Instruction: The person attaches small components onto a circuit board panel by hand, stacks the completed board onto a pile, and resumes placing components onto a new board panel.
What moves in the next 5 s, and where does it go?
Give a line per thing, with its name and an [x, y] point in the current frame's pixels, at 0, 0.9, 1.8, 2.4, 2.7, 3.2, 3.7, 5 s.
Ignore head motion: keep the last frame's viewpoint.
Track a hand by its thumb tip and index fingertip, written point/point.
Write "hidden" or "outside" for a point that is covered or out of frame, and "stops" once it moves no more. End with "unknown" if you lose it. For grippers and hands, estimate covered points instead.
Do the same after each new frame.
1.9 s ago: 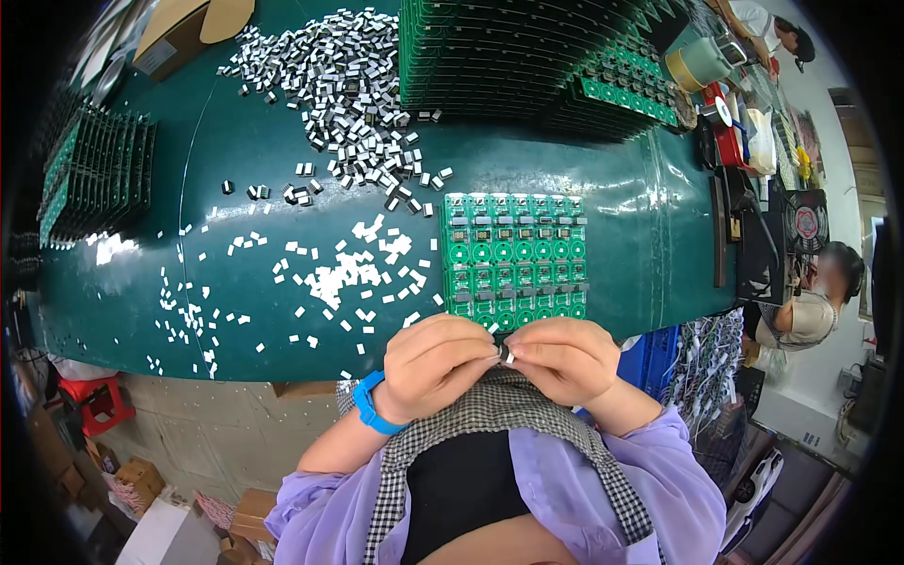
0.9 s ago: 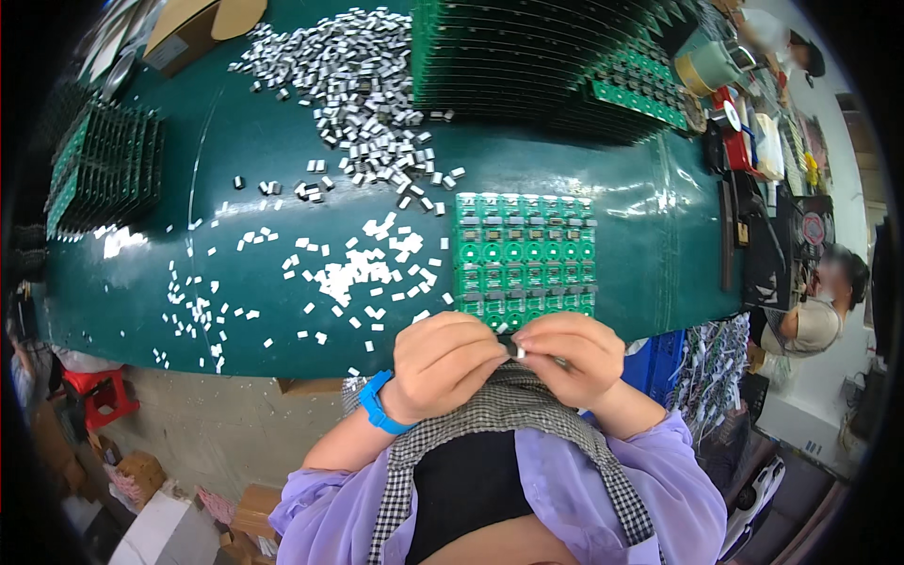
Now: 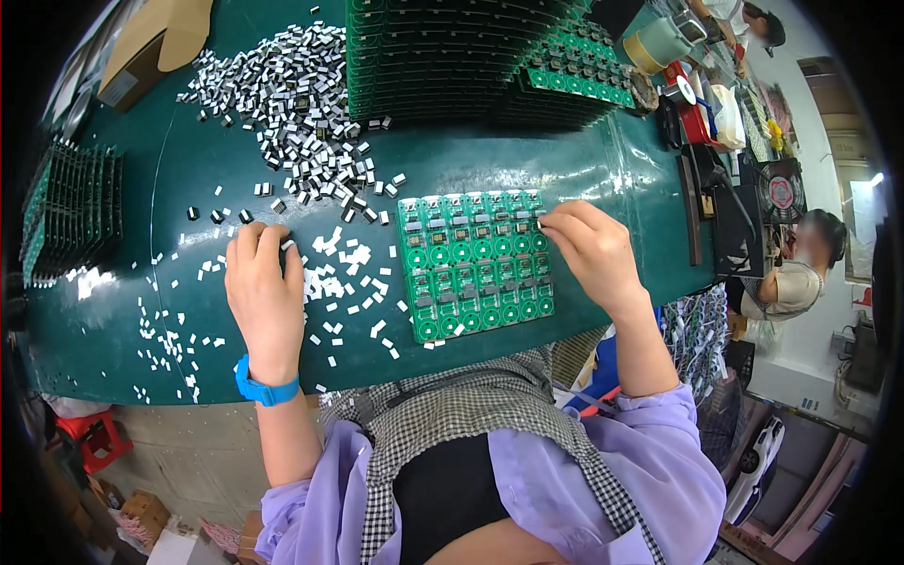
small black and white component: [285, 243] [396, 289] [446, 336] [463, 359] [462, 355] [463, 372] [460, 362] [433, 308]
left hand: [284, 247]/[280, 232] [391, 302]/[394, 279] [439, 341]/[454, 321] [448, 363]/[445, 349] [450, 360]/[443, 352] [459, 369]/[446, 361] [449, 359]/[444, 343] [295, 280]/[297, 256]
right hand: [552, 228]/[551, 221] [536, 232]/[532, 223] [454, 345]/[445, 316] [474, 341]/[462, 333] [470, 334]/[456, 339] [460, 377]/[462, 357] [461, 364]/[467, 349] [451, 311]/[441, 302]

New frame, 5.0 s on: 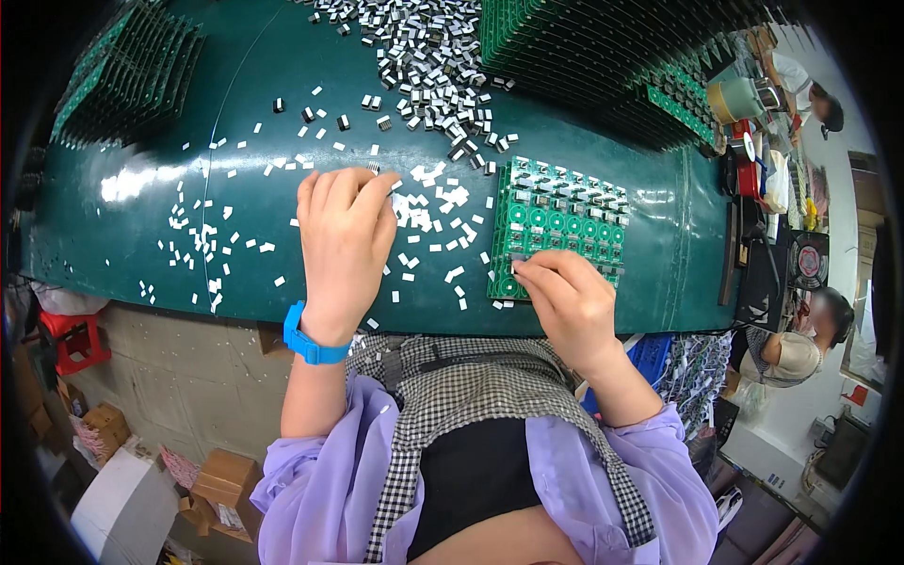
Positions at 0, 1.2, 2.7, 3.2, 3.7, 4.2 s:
small black and white component: [376, 171] [515, 303] [538, 336] [535, 314] [534, 269] [531, 269]
small black and white component: hidden hidden hidden hidden [354, 193] [458, 242]
left hand: [378, 202]/[391, 178] [503, 311]/[506, 268] [520, 341]/[522, 327] [512, 316]/[520, 306] [349, 201]/[346, 185] [449, 259]/[456, 231]
right hand: [526, 276]/[524, 264] [511, 315]/[512, 285] [530, 342]/[540, 326] [536, 317]/[546, 305] [544, 278]/[544, 267] [540, 283]/[545, 266]

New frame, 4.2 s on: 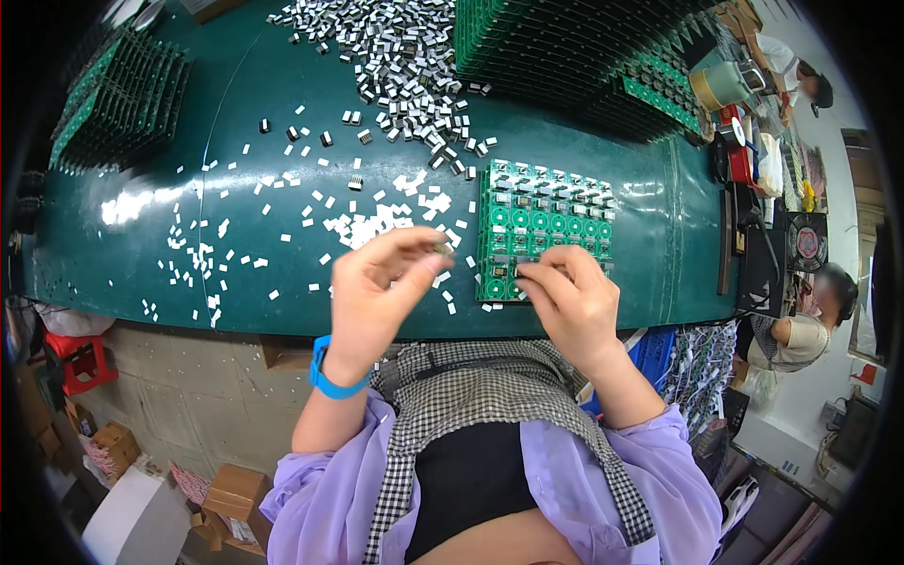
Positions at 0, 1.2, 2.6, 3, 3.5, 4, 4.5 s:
small black and white component: [442, 249] [521, 315] [530, 318] [553, 281] [539, 272] [538, 273] hidden
small black and white component: [355, 185] [355, 185] [355, 185] [355, 185] [362, 182] [415, 215] [513, 289]
left hand: [434, 266]/[440, 238] [499, 306]/[499, 304] [509, 321]/[515, 311] [416, 233]/[425, 215] [359, 191]/[359, 174] [404, 221]/[412, 201] [496, 286]/[502, 264]
right hand: [529, 284]/[532, 267] [526, 321]/[531, 303] [530, 326]/[540, 314] [557, 287]/[561, 273] [548, 282]/[549, 270] [548, 282]/[546, 269] [521, 313]/[539, 283]

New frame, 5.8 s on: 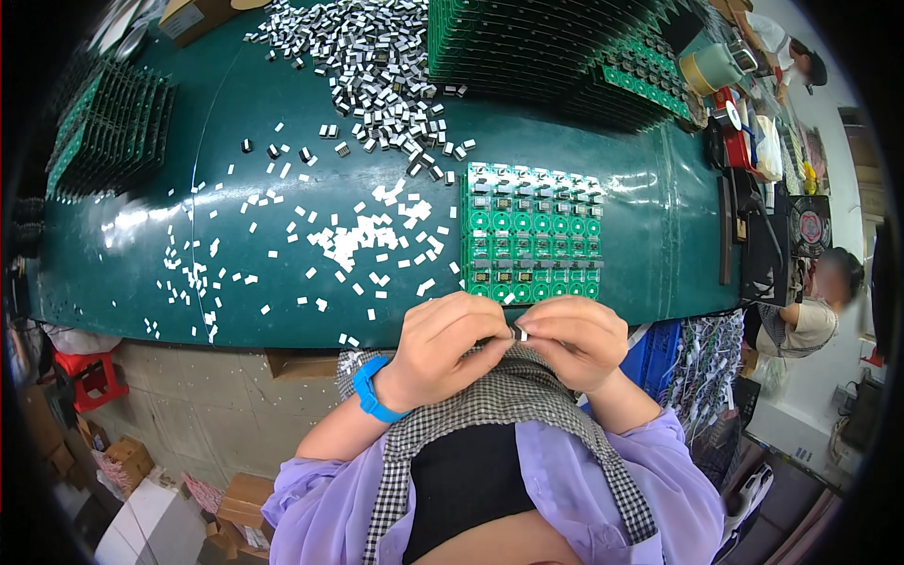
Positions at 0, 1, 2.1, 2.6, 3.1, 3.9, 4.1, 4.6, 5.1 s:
small black and white component: [520, 333] [548, 273] hidden hidden [544, 276] stops
small black and white component: [305, 154] [306, 162] [490, 307] [517, 321] [519, 334] [521, 350] [522, 357] [522, 340] [567, 283]
left hand: [508, 344]/[508, 330] [308, 165]/[303, 154] [480, 315]/[483, 273] [485, 321]/[496, 298] [500, 337]/[502, 330] [500, 353]/[503, 346] [499, 357]/[502, 351] [504, 344]/[516, 325] [403, 250]/[426, 221]
right hand: [517, 337]/[527, 323] [556, 281]/[557, 271] [497, 330]/[494, 297] [523, 315]/[515, 303] [528, 331]/[519, 320] [520, 353]/[523, 338] [520, 357]/[522, 344] [519, 343]/[527, 331] [566, 292]/[571, 277]

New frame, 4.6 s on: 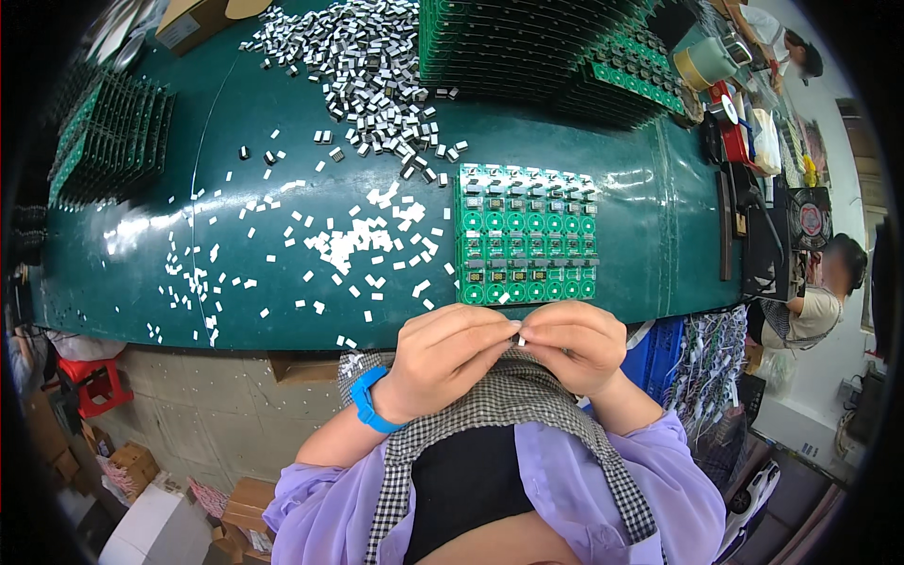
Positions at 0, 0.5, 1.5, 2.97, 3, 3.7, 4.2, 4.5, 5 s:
small black and white component: [520, 339] [564, 282] [560, 274] stops
small black and white component: [338, 154] [338, 154] [464, 297] [529, 357] [531, 357] [575, 279] stops
small black and white component: hidden hidden hidden hidden hidden hidden [377, 155] [418, 209] [516, 337]
left hand: [502, 344]/[513, 325] [401, 251]/[423, 223] [449, 299]/[460, 280] [514, 362]/[512, 352] [513, 363]/[513, 351] [390, 210]/[406, 170] [369, 163]/[371, 146] [403, 222]/[411, 206] [504, 334]/[511, 308]
right hand: [518, 343]/[525, 330] [564, 291]/[568, 276] [564, 291]/[564, 274] [519, 366]/[525, 344] [522, 362]/[529, 341] [577, 284]/[581, 272] [584, 280]/[586, 270] [581, 280]/[584, 272] [520, 342]/[527, 327]

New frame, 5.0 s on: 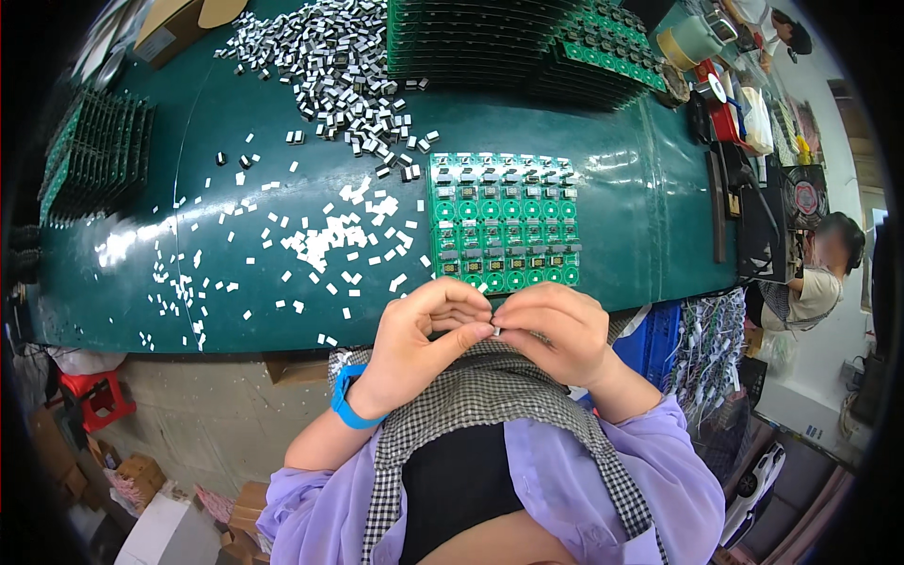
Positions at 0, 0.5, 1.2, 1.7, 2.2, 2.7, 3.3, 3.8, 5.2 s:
green circuit board panel: [506, 223] [506, 223] [506, 223] [506, 223] [502, 223] [576, 180] [592, 35] [615, 34] [615, 34]
small black and white component: [496, 329] [509, 339] [549, 292] [570, 261] [566, 259] hidden hidden hidden hidden
small black and white component: hidden hidden hidden hidden hidden hidden [368, 158] [366, 191] [478, 294]
left hand: [481, 327]/[487, 299] [497, 339]/[493, 333] [466, 302]/[483, 298] [361, 184]/[367, 176] [447, 304]/[423, 205] [493, 261]/[489, 140] [365, 174]/[363, 163] [356, 198]/[364, 178] [462, 296]/[466, 274]
right hand: [498, 334]/[502, 318] [503, 345]/[509, 324] [545, 296]/[553, 278] [579, 266]/[582, 258] [580, 223]/[574, 205] [656, 176]/[644, 176] [633, 30]/[626, 33] [638, 84]/[628, 78] [478, 298]/[480, 284]

